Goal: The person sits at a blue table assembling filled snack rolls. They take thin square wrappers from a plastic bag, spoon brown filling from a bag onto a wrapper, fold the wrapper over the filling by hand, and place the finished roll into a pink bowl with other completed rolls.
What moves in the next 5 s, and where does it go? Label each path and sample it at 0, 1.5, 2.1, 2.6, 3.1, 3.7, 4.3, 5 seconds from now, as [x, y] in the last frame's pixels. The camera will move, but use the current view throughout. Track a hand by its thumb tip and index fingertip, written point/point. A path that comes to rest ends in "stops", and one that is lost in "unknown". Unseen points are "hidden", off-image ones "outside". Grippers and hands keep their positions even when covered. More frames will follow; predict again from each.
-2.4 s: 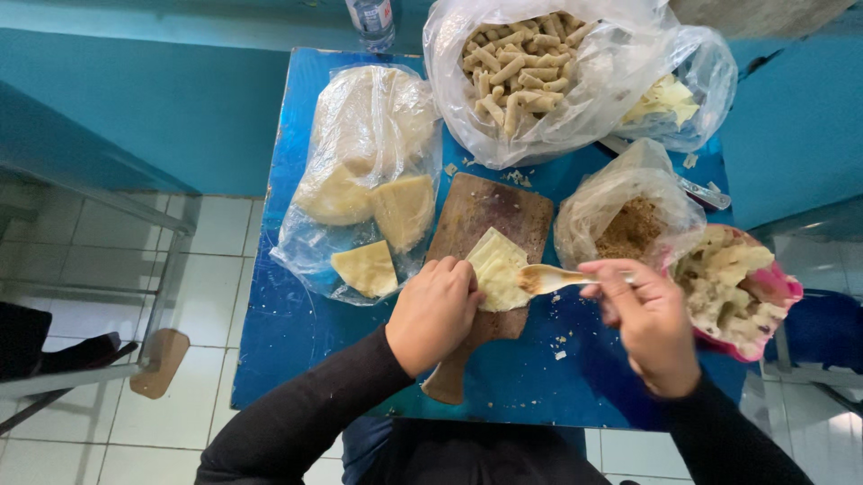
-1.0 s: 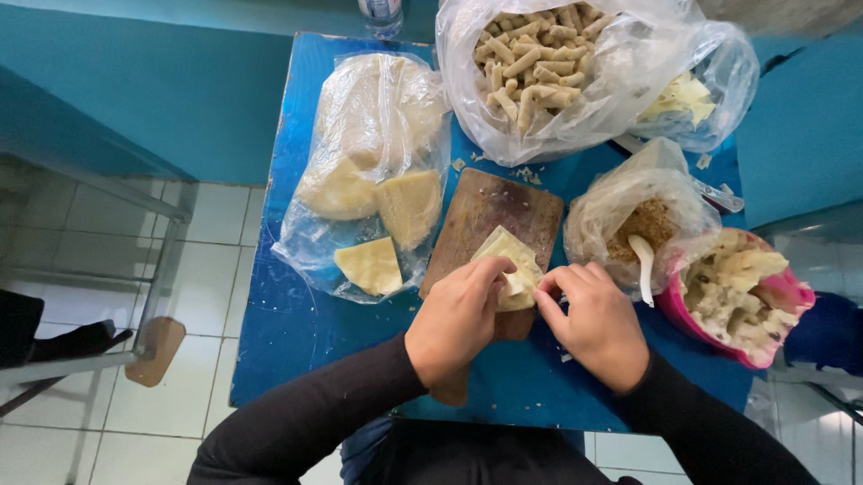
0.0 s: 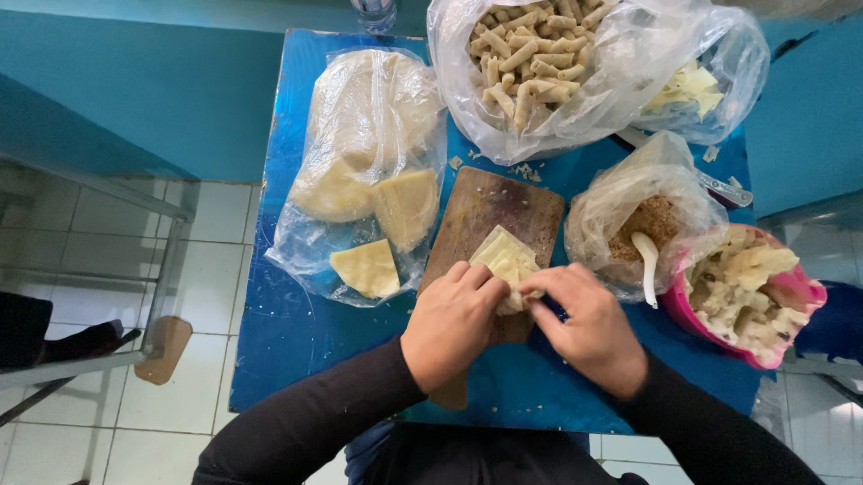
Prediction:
white plastic spoon: [649, 263] [649, 263] [649, 263] [649, 263] [649, 263] [649, 263] [668, 231] [681, 240]
thin pale yellow wrapper: [507, 265] [503, 260] [506, 264] [503, 255] [500, 245] [551, 144] hidden hidden
left hand: [497, 319]/[502, 299] [488, 270]/[486, 265] [477, 292]/[491, 283] [481, 289]/[489, 277] [483, 275]/[492, 245] [521, 161]/[536, 131] [484, 275]/[472, 262] [477, 292]/[459, 280]
right hand: [528, 304]/[525, 284] [518, 275]/[521, 267] [518, 287]/[517, 280] [517, 280]/[512, 272] [525, 269]/[505, 243] [639, 325]/[647, 268] [692, 222]/[684, 216] [742, 232]/[718, 229]

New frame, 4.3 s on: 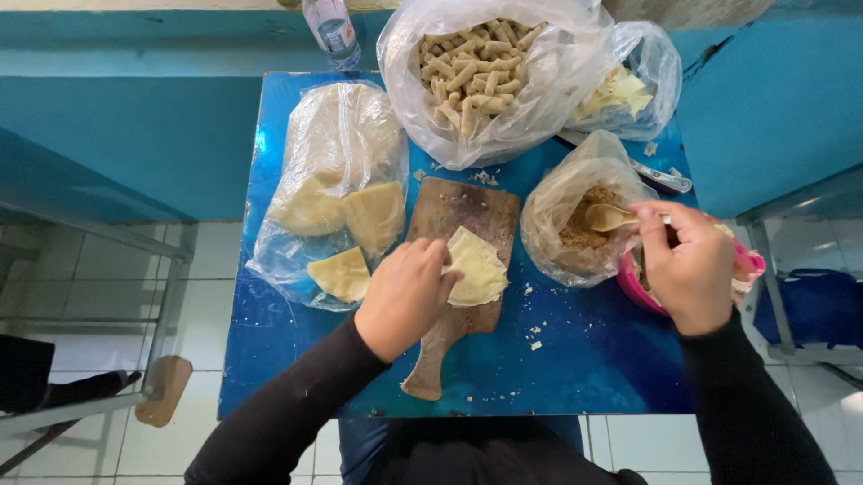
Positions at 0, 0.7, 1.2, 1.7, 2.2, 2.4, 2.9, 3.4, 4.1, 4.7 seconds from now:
white plastic spoon: [623, 220] [638, 227] [511, 271] [589, 247] [607, 244] stops
left hand: [458, 276]/[445, 265] [456, 295]/[437, 284] [449, 291]/[434, 279] [457, 289]/[448, 281] [471, 283]/[471, 263] [481, 288]/[481, 265] [476, 288]/[480, 268] [473, 302]/[479, 289] [484, 317]/[476, 293] [472, 276]/[466, 268]
right hand: [643, 209]/[637, 206] [690, 215]/[670, 214] [542, 278]/[531, 269] [610, 277]/[603, 265] [513, 288]/[516, 270] [512, 279]/[518, 271] [509, 279]/[514, 260] [508, 278]/[505, 258] [510, 302]/[494, 283] [491, 276]/[499, 269]

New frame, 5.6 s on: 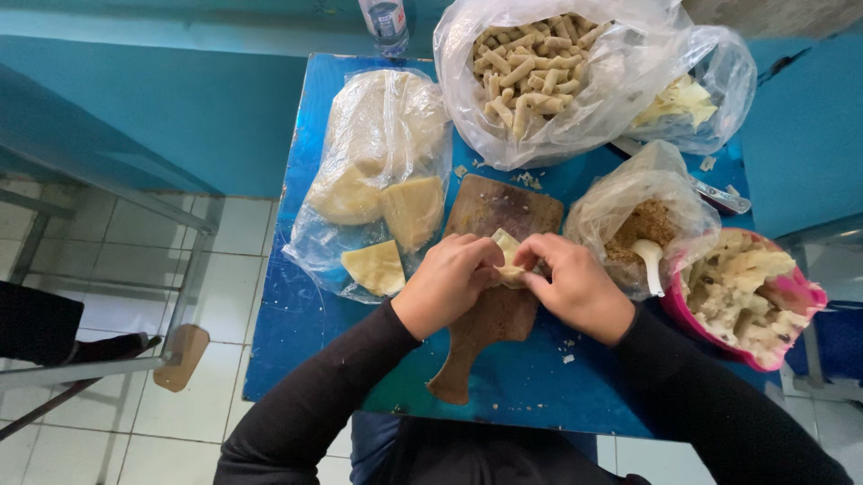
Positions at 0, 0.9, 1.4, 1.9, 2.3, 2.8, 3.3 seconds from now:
white plastic spoon: [651, 263] [651, 263] [651, 263] [651, 263] [651, 263] [661, 239] [656, 228]
thin pale yellow wrapper: [508, 263] [506, 258] [502, 247] [510, 241] [475, 246] hidden hidden
left hand: [488, 275]/[496, 268] [483, 280]/[490, 273] [481, 271]/[491, 253] [497, 263]/[505, 223] [488, 247]/[486, 228] [507, 203]/[517, 168] [480, 274]/[463, 260]
right hand: [524, 276]/[520, 265] [520, 274]/[515, 264] [526, 281]/[508, 251] [533, 248]/[523, 197] [635, 328]/[668, 260] [670, 250]/[670, 238] [679, 217]/[671, 217]

